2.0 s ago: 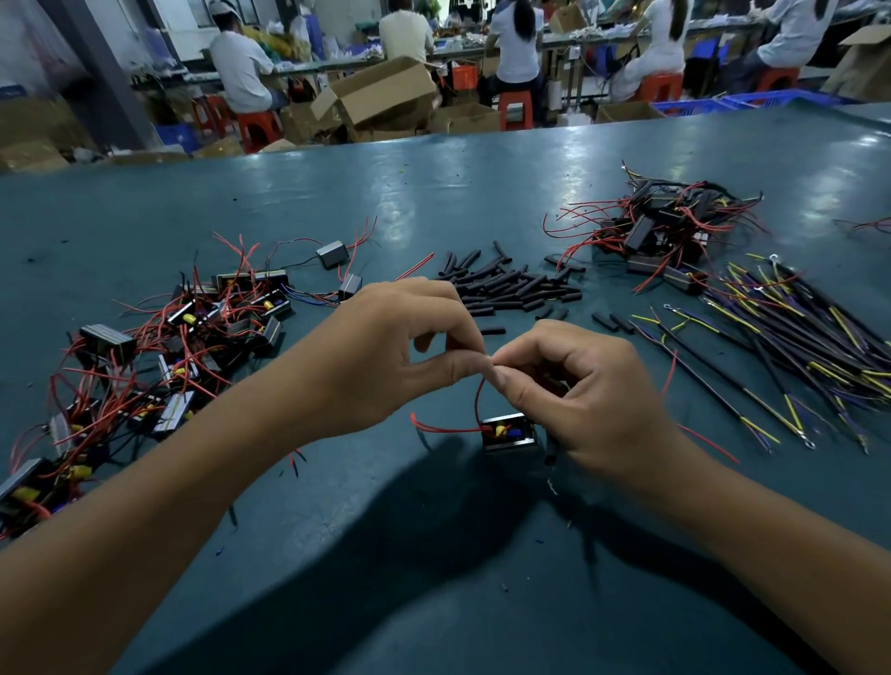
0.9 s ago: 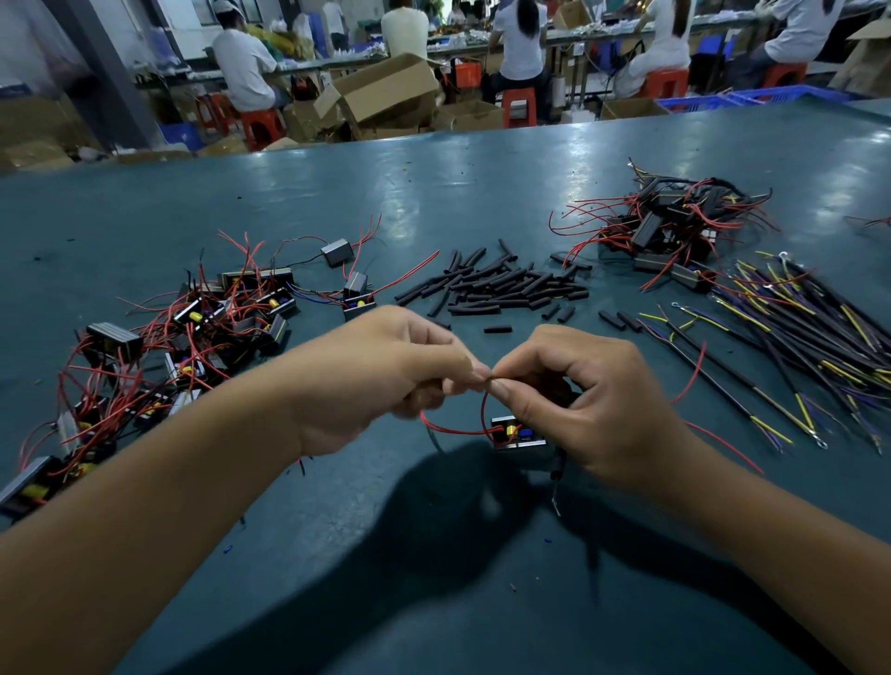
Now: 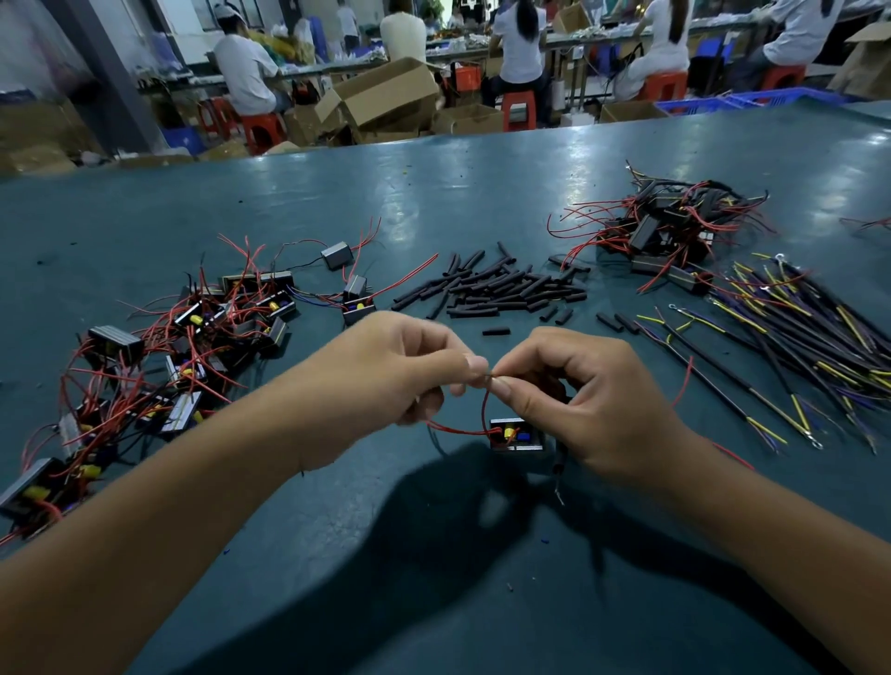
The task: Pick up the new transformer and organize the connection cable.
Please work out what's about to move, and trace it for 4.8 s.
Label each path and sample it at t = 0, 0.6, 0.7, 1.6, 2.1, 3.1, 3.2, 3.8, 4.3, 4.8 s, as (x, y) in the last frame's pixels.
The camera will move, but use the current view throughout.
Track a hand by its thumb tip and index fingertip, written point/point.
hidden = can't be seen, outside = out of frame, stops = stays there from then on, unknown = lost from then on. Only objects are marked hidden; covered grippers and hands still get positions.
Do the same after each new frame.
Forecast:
small black transformer with red wires: hidden hidden hidden hidden hidden hidden hidden hidden (575, 426) (572, 394)
left hand: (479, 372)/(467, 390) (480, 364)/(466, 366) (482, 373)/(473, 383) (485, 363)/(470, 359) (487, 380)/(478, 398) (487, 374)/(477, 391) (485, 366)/(469, 389) (492, 360)/(484, 377) (519, 329)/(513, 338) (513, 312)/(512, 322)
right hand: (494, 383)/(494, 391) (496, 381)/(496, 389) (497, 382)/(494, 388) (502, 378)/(499, 386) (494, 384)/(494, 390) (496, 380)/(499, 388) (500, 375)/(500, 385) (503, 374)/(503, 382) (519, 339)/(517, 349) (610, 333)/(605, 339)

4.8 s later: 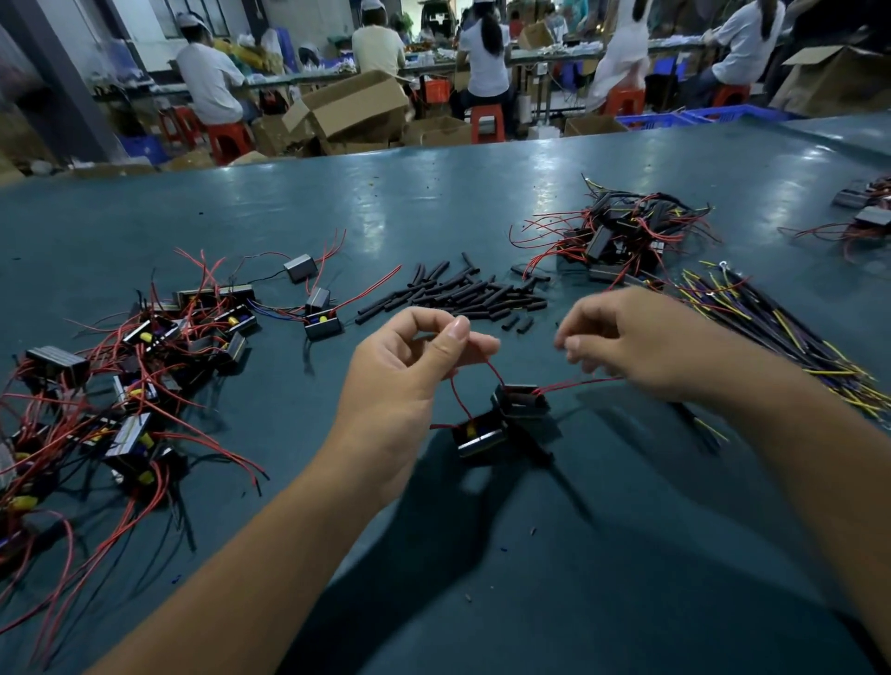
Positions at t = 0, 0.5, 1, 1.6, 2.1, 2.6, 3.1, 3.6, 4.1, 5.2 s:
small black transformer with red wires: (480, 437) (415, 442) hidden hidden hidden hidden hidden (416, 441) (430, 435) (416, 433)
small black transformer with red wires: (522, 404) (454, 445) (469, 447) (470, 447) (472, 448) (473, 449) (472, 442) (467, 442) (472, 438) (475, 438)
black heat-shrink tube: hidden (506, 418) (522, 307) (518, 314) (511, 321) (514, 327) (510, 326) (511, 331) (509, 336) (476, 385)
left hand: (463, 325)/(464, 335) (461, 344)/(459, 345) (488, 354)/(509, 355) (484, 358)/(521, 369) (481, 362)/(513, 371) (482, 364)/(512, 378) (481, 366)/(498, 340) (474, 391)/(474, 393) (468, 376)/(490, 356) (467, 380)/(469, 370)
right hand: (563, 342)/(558, 348) (495, 426)/(531, 422) (531, 296)/(528, 307) (522, 300)/(525, 300) (511, 305)/(521, 308) (508, 305)/(535, 322) (503, 315)/(520, 336) (505, 319)/(514, 333) (502, 330)/(512, 340) (458, 404)/(488, 404)

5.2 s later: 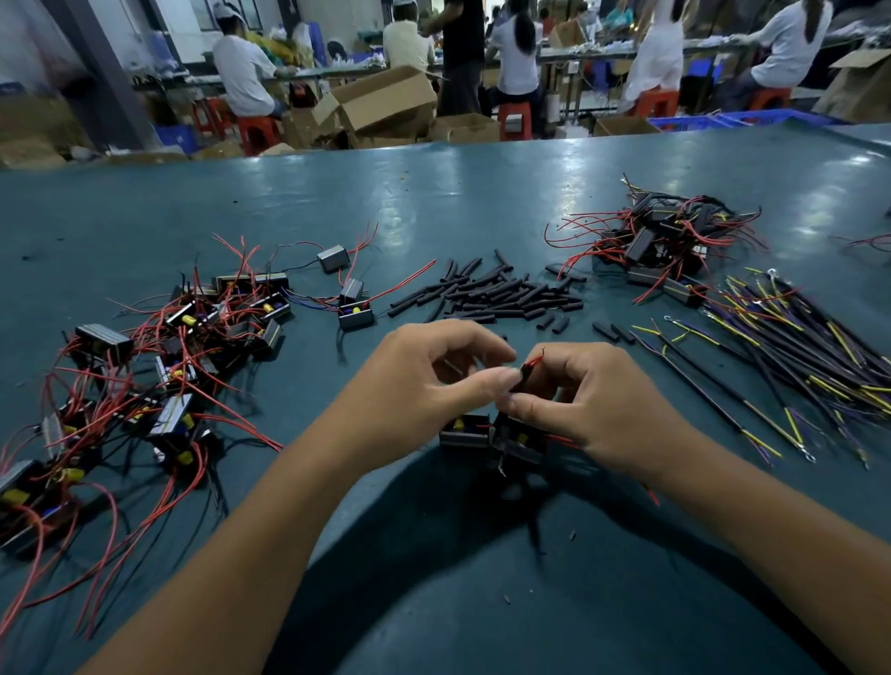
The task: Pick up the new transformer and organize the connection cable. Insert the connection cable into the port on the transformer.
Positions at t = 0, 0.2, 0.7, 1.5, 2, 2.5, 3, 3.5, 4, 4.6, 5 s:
small black transformer with red wires: (465, 431) (481, 440) (472, 464) hidden hidden hidden (506, 436) stops
small black transformer with red wires: (519, 440) (517, 443) (505, 464) (504, 471) (509, 462) (541, 422) stops
black heat-shrink tube: (518, 385) hidden hidden hidden hidden hidden (545, 382) stops
black cable with yellow and purple leads: hidden hidden hidden hidden hidden hidden (804, 347) (616, 326) (611, 323) (618, 290) (624, 291)
left hand: (510, 379)/(512, 369) (533, 382)/(532, 380) (529, 377)/(529, 386) (535, 391)/(528, 404) (539, 382)/(534, 393) (539, 354)/(540, 354) (499, 312)/(499, 298) (551, 342)/(547, 350) (583, 410)/(583, 418) (591, 390)/(562, 358) (572, 381)/(566, 388)
right hand: (497, 404)/(528, 405) (505, 411)/(531, 411) (562, 366)/(546, 356) (566, 387)/(572, 385) (555, 375)/(576, 382) (775, 343)/(800, 331) (751, 316)/(808, 335) (605, 295)/(619, 306) (604, 291)/(604, 301) (620, 258)/(638, 279) (623, 260)/(631, 271)

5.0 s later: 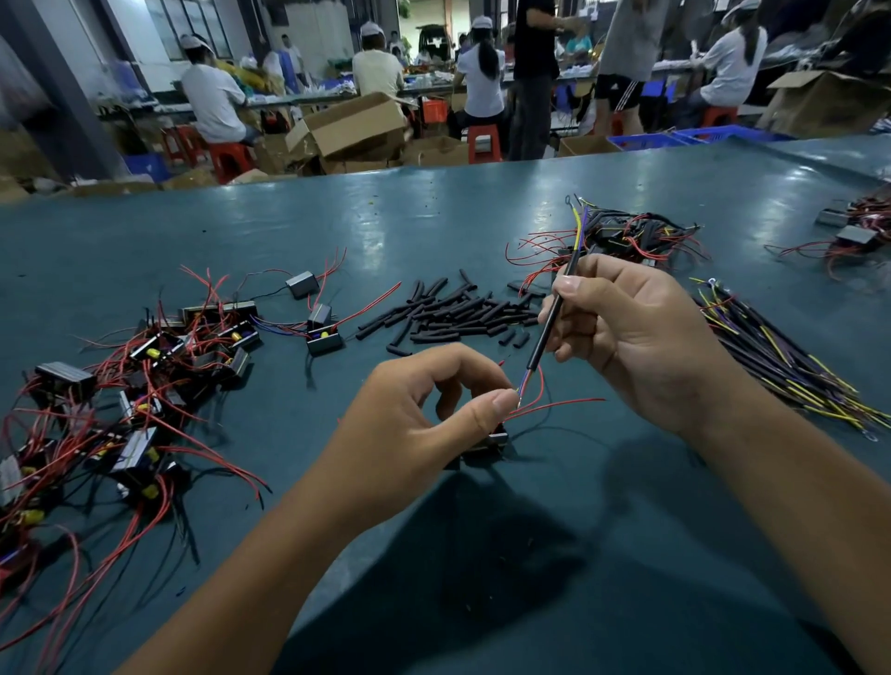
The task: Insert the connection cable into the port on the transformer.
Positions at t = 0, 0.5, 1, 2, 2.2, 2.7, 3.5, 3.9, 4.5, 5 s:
black heat-shrink tube: (474, 399) (474, 399) (474, 399) (474, 399) (474, 399) (474, 399) (474, 399) (483, 398) (494, 392) hidden
black cable with yellow and purple leads: (554, 310) (553, 312) (548, 317) (552, 350) (565, 344) (513, 349) (585, 370) (574, 401) stops
left hand: (511, 395)/(506, 402) (512, 403)/(503, 392) (485, 385)/(482, 394) (476, 371)/(477, 380) (478, 371)/(479, 394) (470, 377)/(471, 394) (505, 459)/(505, 442) (491, 390)/(496, 393) (499, 396)/(503, 402) (498, 392)/(507, 402)
right hand: (555, 282)/(562, 291) (553, 282)/(559, 293) (551, 294)/(549, 305) (517, 344)/(508, 339) (511, 339)/(488, 339) (520, 352)/(450, 330) (528, 363)/(531, 375) (520, 371)/(509, 375) (513, 376)/(504, 378) (505, 383)/(500, 386)

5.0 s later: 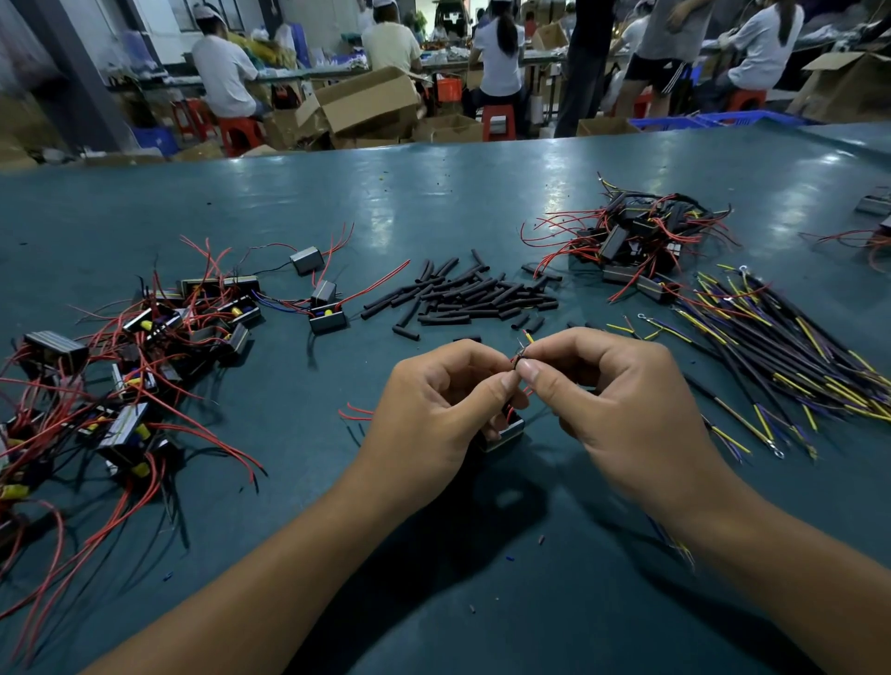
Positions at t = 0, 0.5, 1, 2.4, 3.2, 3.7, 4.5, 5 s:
black cable with yellow and purple leads: (592, 392) (594, 386) (591, 383) (570, 396) (571, 396) (570, 397) (576, 395) (579, 399)
left hand: (514, 377)/(523, 388) (516, 375)/(526, 384) (518, 351)/(513, 357) (501, 376)/(490, 371) (491, 392)/(490, 376) (506, 388)/(491, 417) (506, 387)/(496, 399) (504, 388)/(501, 401)
right hand: (521, 368)/(517, 370) (524, 362)/(523, 368) (523, 368)/(517, 372) (516, 384)/(515, 384) (516, 386)/(518, 386) (515, 389)/(514, 386) (522, 385)/(524, 385) (522, 390)/(524, 390)

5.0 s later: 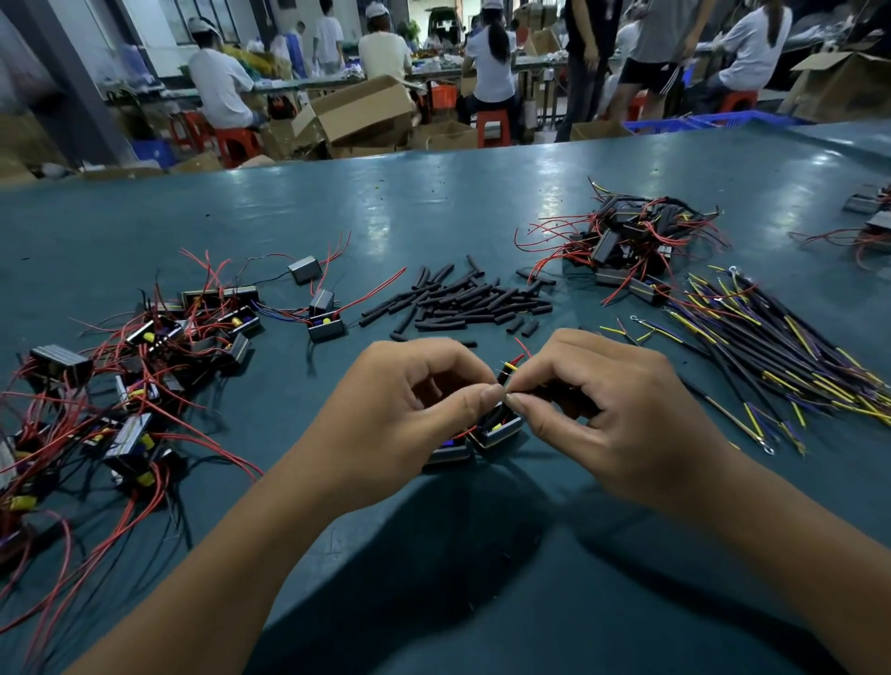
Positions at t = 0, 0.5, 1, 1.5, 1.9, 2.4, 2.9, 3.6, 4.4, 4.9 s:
small black transformer with red wires: (497, 427) (505, 424) (513, 435) (516, 440) (517, 441) (514, 440) (512, 441) (504, 432) stops
black heat-shrink tube: hidden (507, 391) (519, 398) (527, 408) (527, 407) (525, 410) (524, 412) (499, 412) (503, 411) hidden
black cable with yellow and purple leads: (571, 401) (596, 389) (597, 385) (589, 386) (588, 382) (580, 379) (576, 377) (576, 385) (575, 393) (571, 398)
left hand: (498, 391)/(495, 404) (503, 374)/(517, 368) (519, 382)/(523, 380) (521, 381)/(527, 388) (518, 377)/(528, 389) (507, 383)/(516, 395) (508, 381)/(507, 408) (523, 366)/(506, 373) (488, 392)/(499, 381) (505, 395)/(499, 413)
right hand: (515, 393)/(517, 393) (546, 364)/(524, 372) (538, 362)/(528, 370) (538, 376)/(536, 384) (530, 374)/(525, 383) (521, 377)/(520, 381) (516, 378)/(518, 384) (521, 390)/(522, 394) (514, 397)/(523, 400) (512, 401)/(520, 404)

